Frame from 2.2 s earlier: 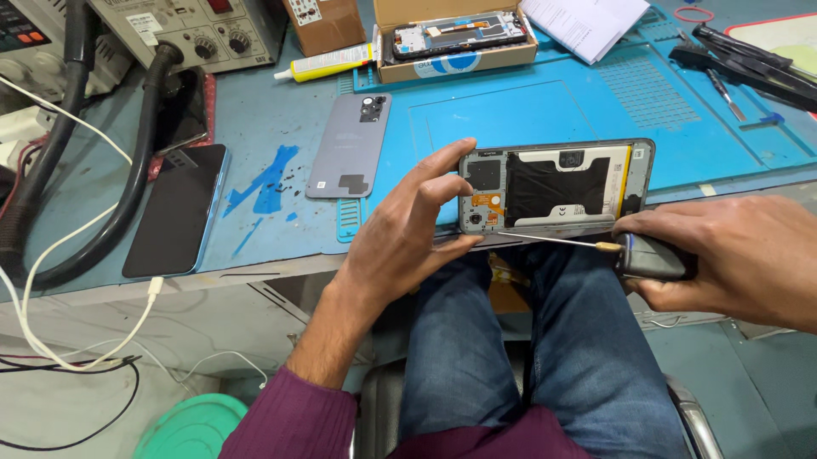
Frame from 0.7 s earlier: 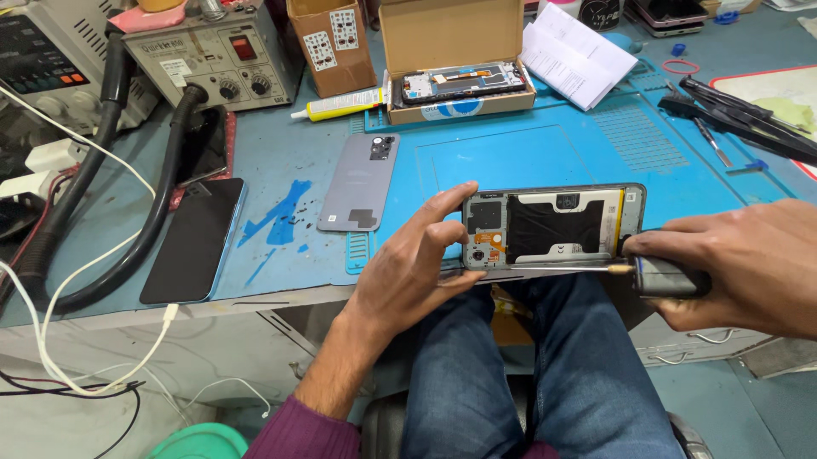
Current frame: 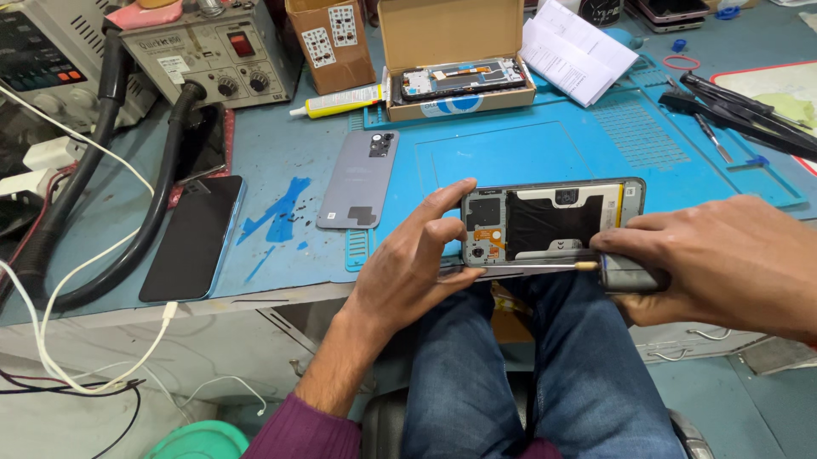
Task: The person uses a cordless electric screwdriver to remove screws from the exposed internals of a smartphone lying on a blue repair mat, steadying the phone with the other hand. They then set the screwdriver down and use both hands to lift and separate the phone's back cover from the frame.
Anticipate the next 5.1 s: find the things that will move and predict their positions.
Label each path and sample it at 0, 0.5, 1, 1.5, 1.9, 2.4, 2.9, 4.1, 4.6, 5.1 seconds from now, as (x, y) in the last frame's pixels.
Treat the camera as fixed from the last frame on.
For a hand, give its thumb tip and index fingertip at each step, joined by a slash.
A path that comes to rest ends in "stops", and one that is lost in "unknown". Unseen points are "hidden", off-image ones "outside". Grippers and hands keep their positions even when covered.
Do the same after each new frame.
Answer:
dark gray cordless electric screwdriver: (632, 273) (680, 268) (670, 260) (663, 263) (649, 273) (666, 277) (627, 289) (708, 306) (715, 290) (715, 285)
left hand: (485, 275)/(455, 229) (484, 275)/(456, 230) (485, 274)/(457, 228) (485, 275)/(457, 228) (487, 274)/(455, 228) (487, 274)/(455, 227) (484, 274)/(454, 227) (490, 272)/(476, 221) (483, 275)/(510, 255) (485, 278)/(465, 269)
right hand: (624, 313)/(600, 242) (672, 298)/(643, 238) (673, 289)/(635, 228) (669, 289)/(629, 232) (650, 309)/(618, 241) (661, 306)/(628, 245) (615, 329)/(598, 253) (688, 333)/(664, 270) (686, 314)/(673, 261) (685, 309)/(674, 257)

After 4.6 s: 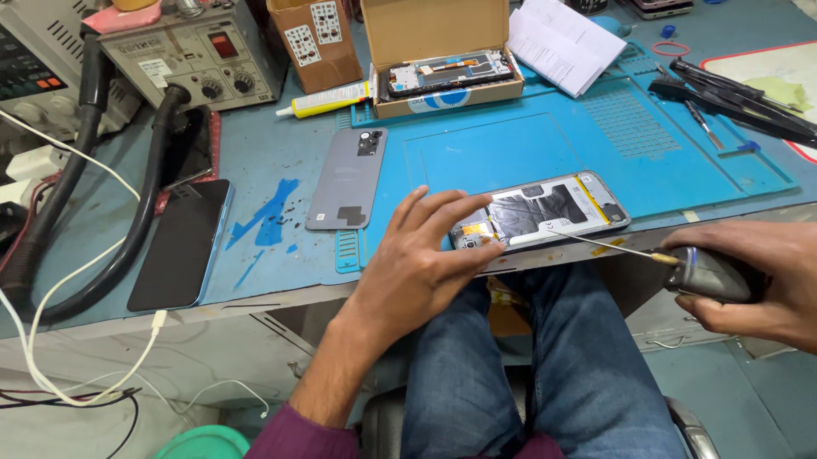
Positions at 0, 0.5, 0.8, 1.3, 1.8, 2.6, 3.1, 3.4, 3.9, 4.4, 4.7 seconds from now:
dark gray cordless electric screwdriver: (714, 275) (717, 269) (708, 270) (733, 257) (741, 243) (761, 273) (747, 270) (714, 268) (757, 258) (734, 261) (740, 256)
left hand: (478, 270)/(504, 248) (479, 272)/(458, 264) (483, 267)/(496, 247) (479, 266)/(456, 259) (477, 286)/(438, 189) (480, 268)/(450, 215) (482, 269)/(450, 216) (482, 270)/(452, 216) (481, 269)/(451, 215) (484, 270)/(445, 204) (485, 271)/(444, 200)
right hand: (685, 301)/(670, 248) (684, 296)/(671, 244) (666, 296)/(660, 243) (672, 290)/(668, 230) (678, 275)/(678, 221) (722, 299)/(712, 246) (717, 299)/(699, 240) (698, 296)/(674, 237) (734, 285)/(705, 227) (688, 288)/(678, 232) (693, 282)/(686, 227)

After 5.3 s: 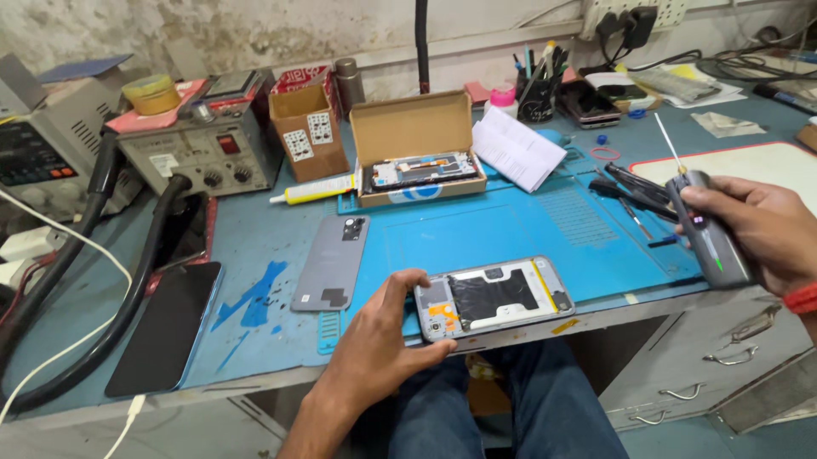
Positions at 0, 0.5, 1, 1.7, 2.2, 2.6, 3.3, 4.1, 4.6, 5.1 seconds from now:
opened smartphone with exposed internals: (494, 298) (499, 300) (513, 282) stops
dark gray cordless electric screwdriver: (710, 232) (770, 208) (748, 195) stops
slim black precision screwdriver: (636, 185) (636, 185) (631, 177) (505, 194) (491, 235) (492, 241) (490, 249) (490, 268) (492, 265) (486, 252)
left hand: (450, 344)/(421, 282) (456, 342)/(434, 286) (472, 320)/(449, 264) (482, 329)/(446, 245) (482, 331)/(449, 253) (483, 328)/(450, 253) (480, 322)/(450, 257) (470, 325)/(456, 269) stops
right hand: (680, 193)/(676, 190) (716, 200)/(747, 176) (613, 181)/(619, 169) (508, 195)/(505, 137) (493, 235)/(475, 180) (496, 244)/(477, 187) (498, 256)/(482, 219) (495, 254)/(527, 252) (489, 259)/(498, 253) (480, 271)/(487, 269)

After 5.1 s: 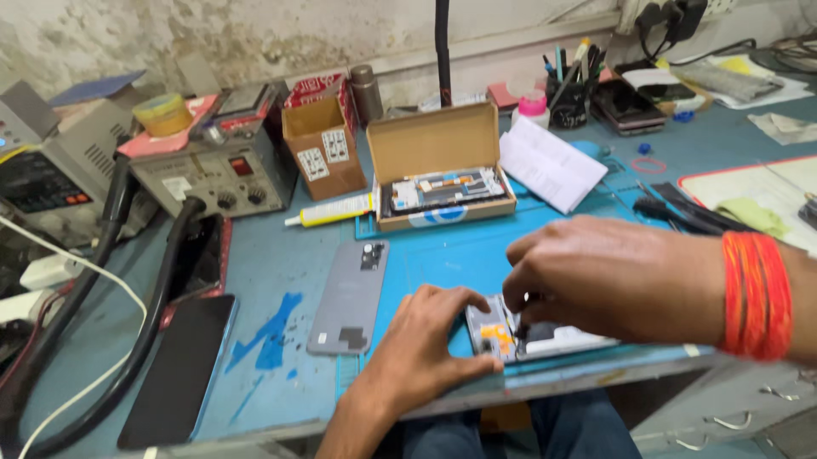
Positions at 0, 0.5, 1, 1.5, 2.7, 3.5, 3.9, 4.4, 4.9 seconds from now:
slim black precision screwdriver: (525, 321) (532, 313) (525, 319) hidden hidden (532, 288) (535, 285) (545, 293) (550, 292)
left hand: (496, 370)/(481, 310) (497, 364)/(486, 296) (507, 365)/(508, 306) (518, 318)/(533, 290) (526, 311)/(531, 265) (528, 312)/(521, 242) (522, 329)/(512, 244) (494, 364)/(491, 286) (498, 366)/(490, 293)
right hand: (515, 331)/(522, 324) (540, 308)/(571, 303) (539, 320)/(547, 315) (514, 293)/(546, 307) (509, 305)/(507, 278) (520, 315)/(513, 305) (522, 325)/(494, 298) (537, 313)/(512, 295) (541, 318)/(519, 278)

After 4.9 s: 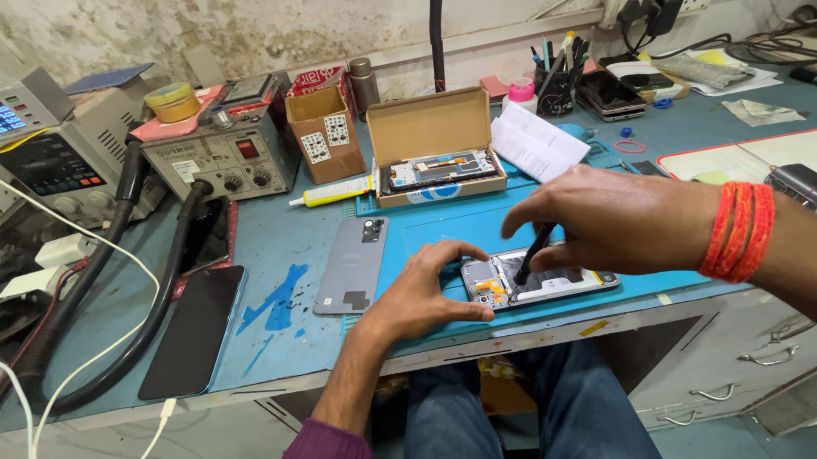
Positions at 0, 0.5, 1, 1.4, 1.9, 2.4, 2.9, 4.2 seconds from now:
slim black precision screwdriver: (536, 249) (532, 262) (535, 254) (536, 246) (504, 239) (496, 237) (485, 245) (478, 244)
left hand: (490, 324)/(483, 261) (491, 323)/(484, 268) (493, 323)/(486, 266) (495, 320)/(488, 268) (455, 290)/(449, 283) (448, 289)/(444, 280) (447, 287)/(447, 280) (492, 260)/(465, 198)
right hand: (528, 271)/(508, 239) (536, 265)/(530, 257) (538, 260)/(527, 256) (546, 258)/(535, 246) (514, 243)/(506, 230) (504, 246)/(490, 234) (472, 242)/(492, 232) (463, 232)/(505, 229)

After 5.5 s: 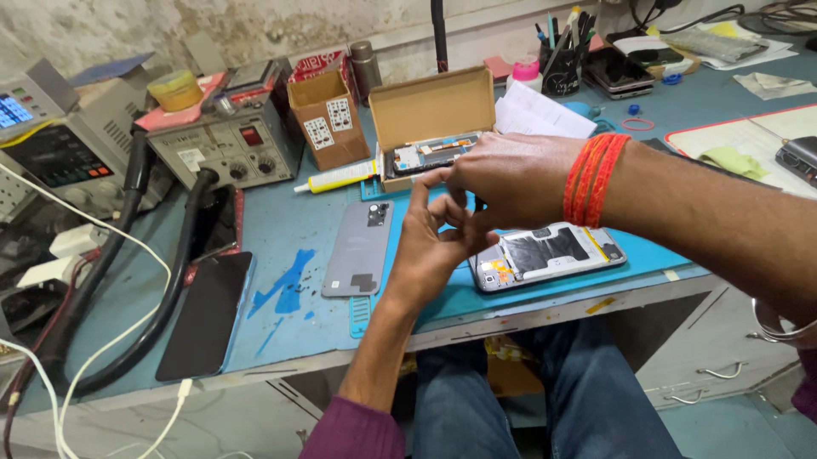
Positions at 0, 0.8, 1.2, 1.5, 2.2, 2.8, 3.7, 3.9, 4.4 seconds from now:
slim black precision screwdriver: (479, 207) (494, 224) (491, 221) (493, 219) (496, 218) (499, 220) (496, 220) (494, 229) (495, 228)
left hand: (497, 240)/(463, 175) (472, 269)/(474, 258) (474, 273)/(475, 265) (472, 271)/(475, 265) (464, 267)/(475, 259) (472, 274)/(475, 265) stops
right hand: (480, 221)/(466, 210) (495, 215)/(526, 213) (481, 231)/(475, 223) (487, 224)/(471, 216) (494, 230)/(482, 208) (497, 226)/(492, 204) (490, 227)/(481, 221) (495, 221)/(505, 219) (504, 217)/(524, 221)

